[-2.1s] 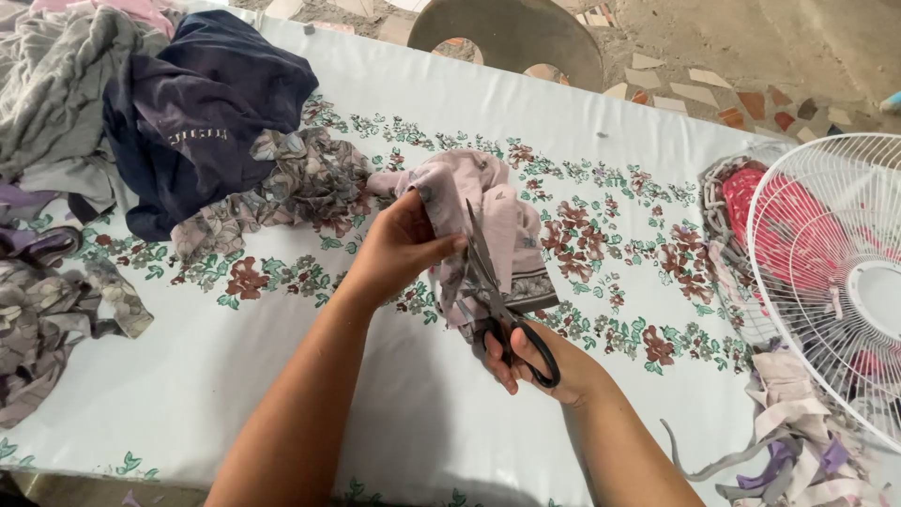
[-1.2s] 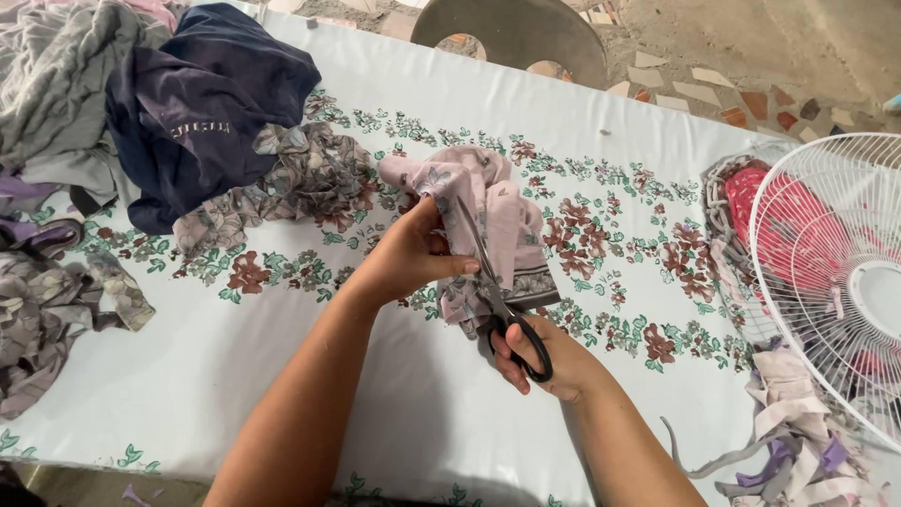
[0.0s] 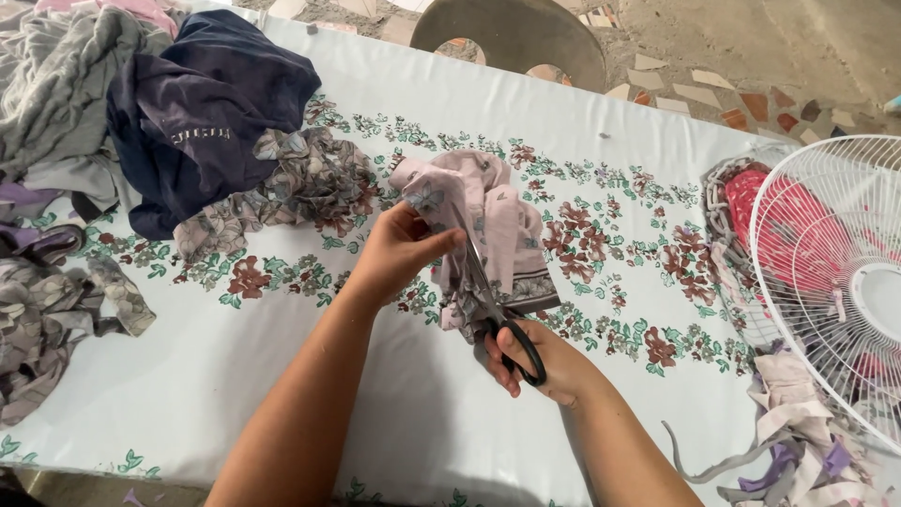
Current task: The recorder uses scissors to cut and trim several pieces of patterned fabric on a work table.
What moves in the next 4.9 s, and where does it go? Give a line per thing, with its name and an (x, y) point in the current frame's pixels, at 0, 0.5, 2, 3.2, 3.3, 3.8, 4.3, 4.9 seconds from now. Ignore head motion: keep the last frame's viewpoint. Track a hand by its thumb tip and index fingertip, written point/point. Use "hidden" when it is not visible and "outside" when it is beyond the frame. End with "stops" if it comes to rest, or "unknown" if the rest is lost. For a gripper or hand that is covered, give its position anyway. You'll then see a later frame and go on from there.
left hand: (464, 238)/(454, 221) (455, 255)/(452, 223) (458, 229)/(445, 169) (459, 244)/(450, 168) (457, 246)/(446, 164) (459, 247)/(452, 170) (462, 248)/(451, 165) (473, 265)/(463, 174)

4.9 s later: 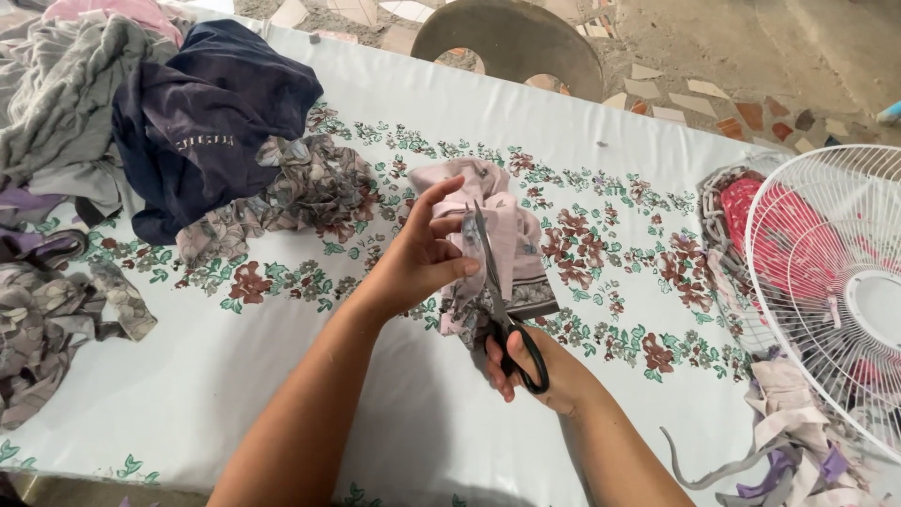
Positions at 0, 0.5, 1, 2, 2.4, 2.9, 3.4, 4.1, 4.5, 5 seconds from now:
black-handled scissors: (498, 304) (509, 302) (502, 303) (505, 302) (502, 303) (508, 302) (507, 302) (510, 299) (576, 283) (527, 289)
pink floral fabric piece: (498, 231) (493, 227) (490, 225) (486, 224) (485, 224) (486, 223) (486, 225) (485, 226) (477, 243) (477, 243)
left hand: (473, 272)/(463, 182) (492, 290)/(491, 200) (480, 229)/(472, 237) (480, 227)/(475, 238) (475, 234)/(473, 244) (485, 243)/(481, 255) (492, 250)/(486, 264) (478, 244)/(483, 256) (423, 213)/(429, 200) (503, 386)/(487, 317)
right hand: (516, 331)/(498, 362) (534, 326)/(495, 352) (510, 315)/(487, 354) (516, 315)/(494, 351) (513, 327)/(498, 358) (517, 326)/(500, 355) (526, 323)/(499, 350) (518, 318)/(509, 352) (568, 284)/(539, 304) (496, 324)/(511, 327)

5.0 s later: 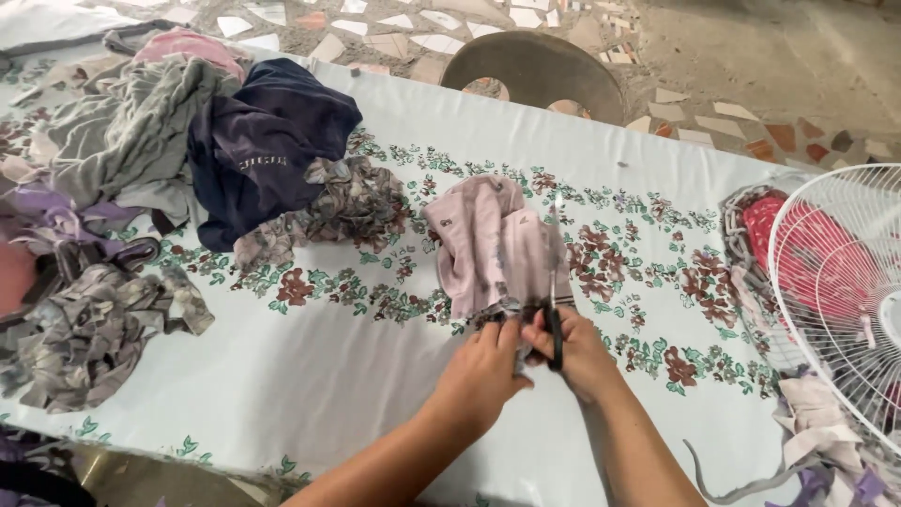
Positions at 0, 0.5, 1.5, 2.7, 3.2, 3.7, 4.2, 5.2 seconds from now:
black-handled scissors: (552, 296) (601, 279) (662, 263) (616, 265) (719, 274) (653, 265) (595, 267) (632, 275)
pink floral fabric piece: (493, 245) (493, 245) (539, 228) (535, 298) (539, 282) (521, 294) (511, 282) (506, 274)
gray-pink patterned fabric strip: (508, 327) (349, 186) (364, 189) stops
left hand: (528, 389)/(513, 320) (402, 248)/(377, 182) (425, 149)/(486, 138) (450, 216)/(491, 220) (446, 234)/(448, 212) (485, 308)/(473, 321) (547, 301)/(535, 316) (507, 263)/(497, 250)
right hand: (522, 329)/(536, 333) (567, 297)/(576, 303) (627, 273)/(618, 290) (592, 315)/(577, 298) (661, 274)/(670, 255) (591, 278)/(614, 277) (550, 303)/(563, 309) (585, 290)/(602, 291)

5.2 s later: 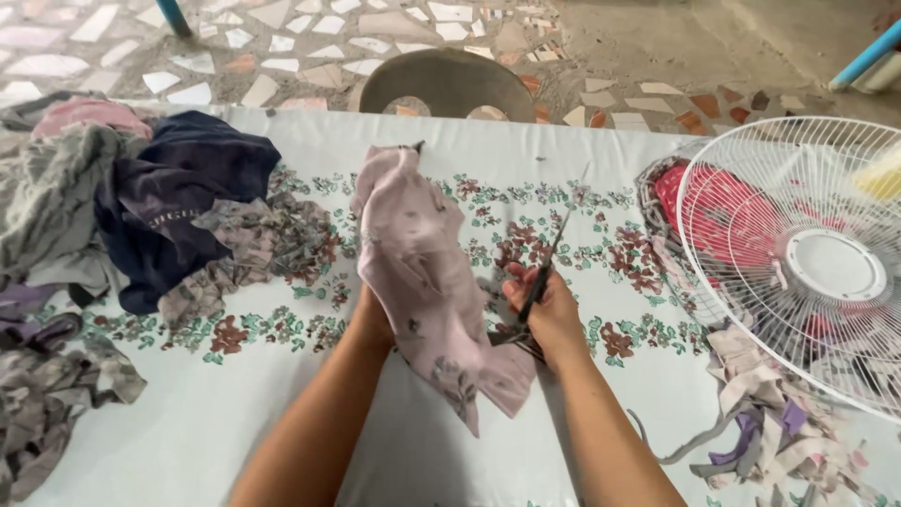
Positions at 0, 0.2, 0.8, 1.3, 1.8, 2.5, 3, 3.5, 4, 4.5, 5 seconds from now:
black-handled scissors: (548, 261) (535, 270) (571, 246) (520, 271) (573, 251) (535, 259) (558, 253) (514, 268) (543, 263) (496, 288) (443, 316)
pink floral fabric piece: (428, 282) (438, 289) (430, 282) (435, 297) (434, 290) (427, 270) (432, 257) (425, 233) (426, 242) (432, 236) (421, 229)
left hand: (434, 271)/(425, 260) (398, 279)/(393, 265) (349, 272)/(361, 258) (323, 207)/(368, 201) (372, 246)/(416, 268) (391, 264)/(419, 287) (406, 261)/(433, 281) (373, 204)/(431, 209) (441, 283)/(450, 295) (411, 214)/(413, 210) (402, 219)/(414, 203)
right hand: (507, 283)/(525, 282) (503, 301)/(513, 318) (575, 255)/(547, 269) (495, 317)/(498, 303) (545, 269)/(554, 293) (506, 297)/(536, 300) (521, 274)/(538, 271) (477, 300)/(480, 286) (492, 298)/(514, 278) (509, 322)/(463, 323) (474, 339)/(425, 371)

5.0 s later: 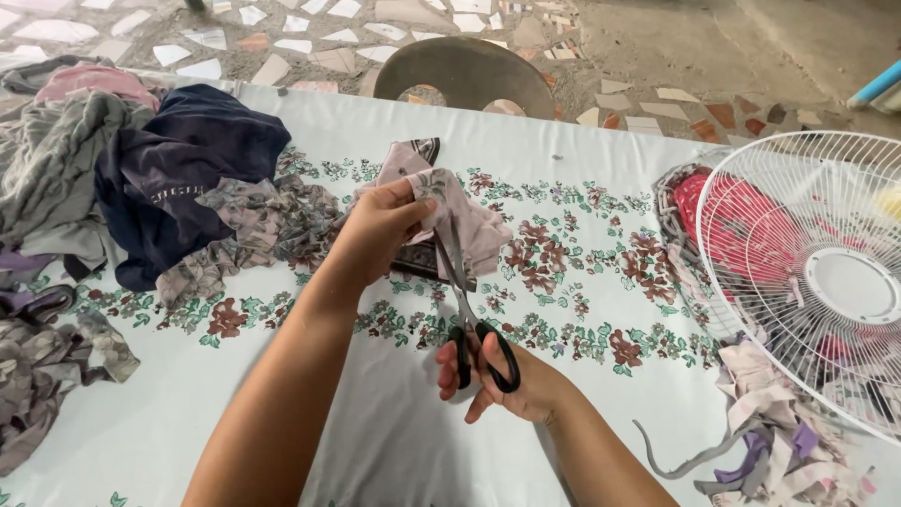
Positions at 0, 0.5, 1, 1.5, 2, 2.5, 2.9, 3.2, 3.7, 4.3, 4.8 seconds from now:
pink floral fabric piece: (448, 218) (449, 220) (446, 212) (442, 208) (436, 208) stops
left hand: (430, 207)/(442, 191) (442, 243)/(444, 223) (456, 234)/(458, 212) (449, 248)/(446, 228) (448, 243)/(445, 212) (452, 243)/(448, 219) (452, 250)/(443, 222) (450, 251)/(445, 217) (460, 271)/(443, 240) (445, 246)/(451, 209) (444, 265)/(439, 227)
right hand: (497, 333)/(441, 361) (489, 332)/(453, 358) (481, 329)/(467, 355) (477, 327)/(465, 359) (475, 328)/(466, 357) (478, 328)/(467, 358) (475, 328)/(466, 353) (470, 330)/(473, 362) (495, 321)/(470, 353) (476, 326)/(477, 358) (478, 328)/(471, 359)

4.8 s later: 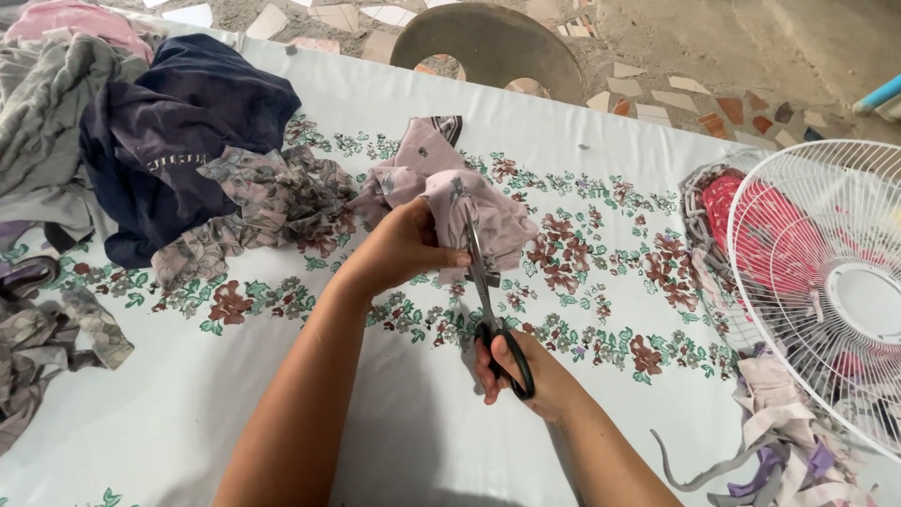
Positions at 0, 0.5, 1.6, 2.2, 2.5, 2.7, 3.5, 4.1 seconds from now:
left hand: (462, 265)/(458, 223) (472, 283)/(466, 238) (451, 254)/(449, 213) (465, 278)/(460, 232) (448, 242)/(449, 219) (457, 270)/(458, 235) (455, 250)/(454, 217) (474, 277)/(472, 228)

